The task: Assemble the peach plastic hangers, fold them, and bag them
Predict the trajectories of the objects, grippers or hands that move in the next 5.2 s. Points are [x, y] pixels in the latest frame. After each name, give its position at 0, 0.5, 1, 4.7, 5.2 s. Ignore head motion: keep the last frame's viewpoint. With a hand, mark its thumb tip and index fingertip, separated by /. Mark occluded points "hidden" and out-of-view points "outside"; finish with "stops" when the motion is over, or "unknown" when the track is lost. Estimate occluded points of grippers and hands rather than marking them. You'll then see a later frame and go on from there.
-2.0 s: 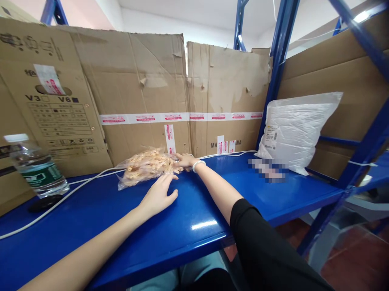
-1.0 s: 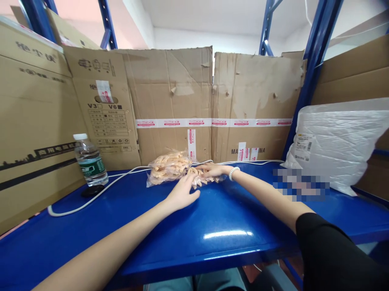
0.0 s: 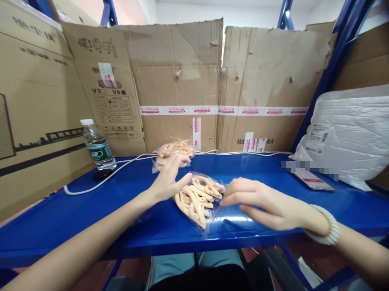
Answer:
clear plastic hanger bag: [199, 200] [207, 202] [202, 196] hidden [175, 140]
left hand: [191, 173]/[194, 163] [195, 198]/[203, 180] [185, 179]/[187, 178] unknown
right hand: [241, 208]/[223, 212] [233, 208]/[221, 220] [213, 194]/[204, 180] [214, 153]/[220, 154] [192, 128]/[192, 142]

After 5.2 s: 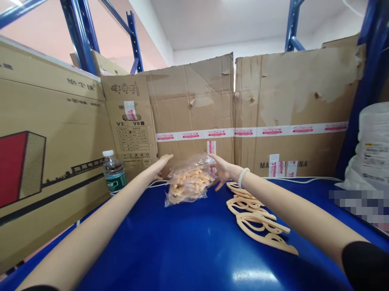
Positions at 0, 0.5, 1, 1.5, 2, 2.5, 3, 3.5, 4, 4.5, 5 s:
clear bag full of peach hangers: [188, 184] [185, 186] [161, 186] stops
clear plastic hanger bag: [190, 166] [188, 168] [167, 170] [176, 174] stops
peach folding hanger: [263, 230] [263, 230] [258, 227] [253, 225] [220, 199] [226, 205] [224, 213] [221, 207] [226, 225] [230, 251] [232, 247]
peach folding hanger: [249, 210] [249, 210] [247, 208] [244, 207] hidden hidden hidden hidden hidden [245, 226] [245, 226]
peach folded hangers: [243, 194] [243, 194] [243, 194] [243, 194] [227, 184] [236, 191] stops
left hand: [174, 156]/[173, 162] [183, 176]/[183, 174] [161, 175]/[160, 172] [169, 171]/[167, 154] [208, 216]/[213, 204] [223, 212]/[224, 199] [227, 213]/[228, 210] [220, 194]/[219, 194] [228, 217]/[227, 215] [251, 237]/[245, 237] [245, 226]/[241, 242]
right hand: [208, 154]/[208, 168] [195, 164]/[189, 175] [179, 161]/[177, 171] [259, 238]/[248, 194] [223, 211]/[218, 186] [230, 210]/[231, 204] [230, 208]/[233, 203] [234, 206]/[241, 208] [245, 216]/[243, 206] [247, 230]/[243, 226] [249, 227]/[248, 229]

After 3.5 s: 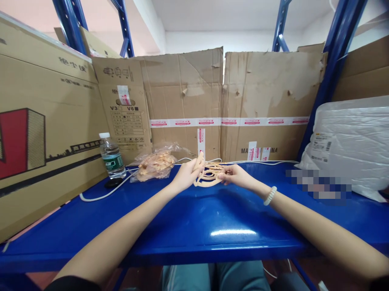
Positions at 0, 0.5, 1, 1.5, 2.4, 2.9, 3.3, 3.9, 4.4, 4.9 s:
peach folding hanger: [205, 176] [208, 188] [209, 203] [210, 201] [201, 194] [204, 194] [208, 192] [205, 189] [197, 186] [203, 189]
left hand: [205, 167]/[205, 168] [210, 183]/[209, 183] [225, 194]/[222, 197] [222, 188]/[218, 200] [213, 180]/[216, 180] [205, 173]/[214, 180] [214, 182]/[215, 184] [204, 179]/[203, 184] [196, 178]/[198, 184] [206, 188]/[208, 182]
right hand: [216, 176]/[221, 179] [222, 182]/[223, 177] [223, 189]/[221, 189] [224, 187]/[224, 190] [241, 197]/[234, 178] [208, 216]/[206, 214] [214, 200]/[214, 199] [216, 201]/[220, 202] [228, 200]/[229, 205] [232, 202]/[220, 195]

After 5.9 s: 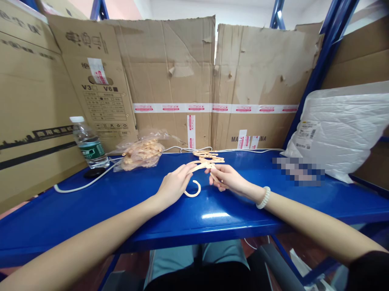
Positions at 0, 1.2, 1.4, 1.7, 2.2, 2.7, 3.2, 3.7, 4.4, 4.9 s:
peach folding hanger: [196, 170] [184, 185] [188, 182] [194, 184] [197, 176] [194, 173] [185, 179] [191, 177] [188, 182] [185, 176]
small peach hanger end piece: hidden [227, 167] [230, 175] stops
left hand: [191, 173]/[198, 165] [191, 167]/[191, 176] [188, 166]/[188, 173] [192, 165]/[188, 171] [190, 165]/[184, 153] [203, 187]/[203, 186] [200, 190]/[197, 195] [196, 193]/[196, 195] [191, 193]/[190, 193] [203, 201]/[211, 196]
right hand: [208, 168]/[207, 170] [226, 167]/[221, 169] [229, 176]/[223, 182] [221, 174]/[211, 174] [206, 194]/[207, 191] [206, 192]/[208, 188] [205, 197]/[207, 195] [204, 191]/[202, 192] [228, 188]/[226, 184] [218, 198]/[213, 189]

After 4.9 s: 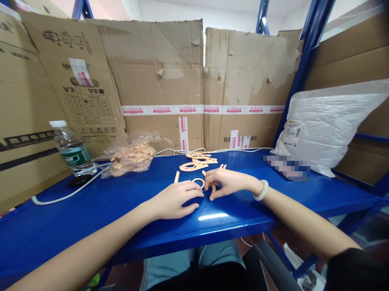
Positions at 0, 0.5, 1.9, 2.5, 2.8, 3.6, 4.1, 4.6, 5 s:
peach folding hanger: [193, 167] [196, 164] [199, 175] [189, 180] [189, 179] [185, 203] [183, 209] [182, 211] [183, 192]
small peach hanger end piece: hidden hidden hidden hidden hidden hidden [221, 184] [232, 183] [230, 174]
left hand: [196, 204]/[204, 199] [188, 172]/[191, 171] [194, 180]/[192, 171] [184, 168]/[182, 168] [181, 165]/[177, 173] [200, 189]/[200, 189] [197, 188]/[200, 197] [200, 189]/[199, 201] [191, 170]/[196, 175]
right hand: [212, 199]/[206, 191] [209, 165]/[210, 167] [200, 182]/[199, 184] [204, 173]/[207, 178] [213, 160]/[216, 161] [203, 185]/[203, 184] [210, 185]/[200, 190] [214, 179]/[206, 184] [227, 177]/[218, 162]

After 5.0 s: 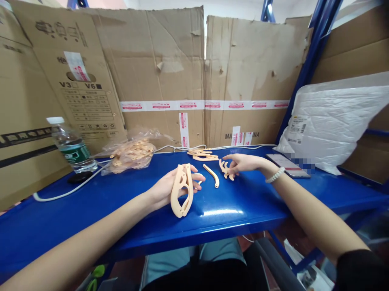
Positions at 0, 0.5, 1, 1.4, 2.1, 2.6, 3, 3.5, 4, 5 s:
peach folding hanger: [182, 190] [184, 189] [189, 184] [187, 179] [186, 179] [191, 180] [189, 178] [190, 175] [194, 187] [177, 187]
curved peach hanger arm: hidden hidden hidden [222, 166] [211, 176] stops
small peach hanger end piece: hidden hidden hidden hidden hidden hidden hidden [209, 179] [219, 195] [223, 167]
left hand: [191, 168]/[196, 173] [188, 173]/[194, 167] [194, 174]/[196, 180] [192, 169]/[192, 181] [185, 177]/[189, 180] [194, 178]/[196, 172] [193, 177]/[195, 171] [188, 176]/[193, 174] [188, 188]/[193, 184] [182, 167]/[182, 170]
right hand: [228, 175]/[219, 160] [205, 190]/[196, 186] [199, 194]/[196, 191] [205, 182]/[206, 185] [212, 181]/[208, 187] [208, 182]/[202, 177] [203, 192]/[199, 190] [207, 172]/[204, 166] [199, 183]/[201, 191] [222, 165]/[217, 167]

